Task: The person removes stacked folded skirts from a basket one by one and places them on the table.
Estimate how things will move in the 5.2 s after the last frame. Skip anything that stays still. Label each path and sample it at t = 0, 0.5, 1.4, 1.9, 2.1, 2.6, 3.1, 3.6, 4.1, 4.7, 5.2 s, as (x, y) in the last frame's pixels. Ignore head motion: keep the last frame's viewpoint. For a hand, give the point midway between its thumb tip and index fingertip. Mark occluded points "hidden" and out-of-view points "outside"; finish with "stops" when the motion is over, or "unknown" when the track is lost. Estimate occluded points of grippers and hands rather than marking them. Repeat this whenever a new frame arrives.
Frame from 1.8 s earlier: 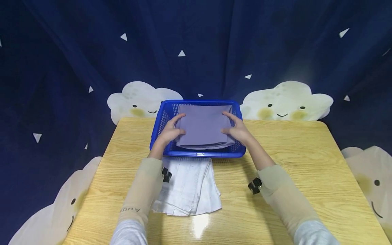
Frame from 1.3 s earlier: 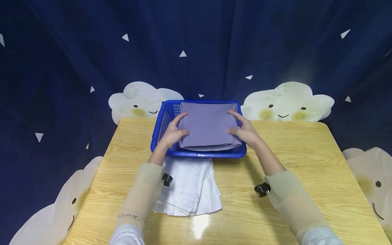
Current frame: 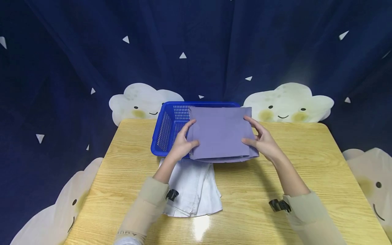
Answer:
folded purple skirt: (222, 133) (227, 138) (236, 146) (241, 152) (242, 155) (248, 163) (252, 169) (255, 175) (260, 181) (262, 187) (263, 190)
left hand: (199, 131) (203, 135) (211, 144) (215, 150) (216, 153) (221, 160) (225, 166) (229, 173) (235, 180) (238, 188) (239, 192)
right hand: (244, 128) (250, 132) (262, 142) (267, 148) (269, 151) (275, 159) (279, 165) (284, 172) (288, 178) (292, 184) (293, 189)

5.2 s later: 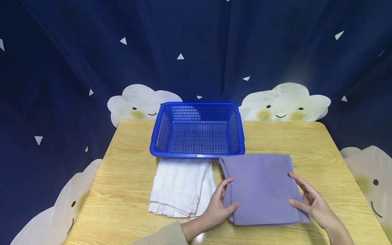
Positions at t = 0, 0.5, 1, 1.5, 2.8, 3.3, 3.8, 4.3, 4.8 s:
right hand: (291, 187) (289, 189) (284, 189) (283, 188) (282, 189) stops

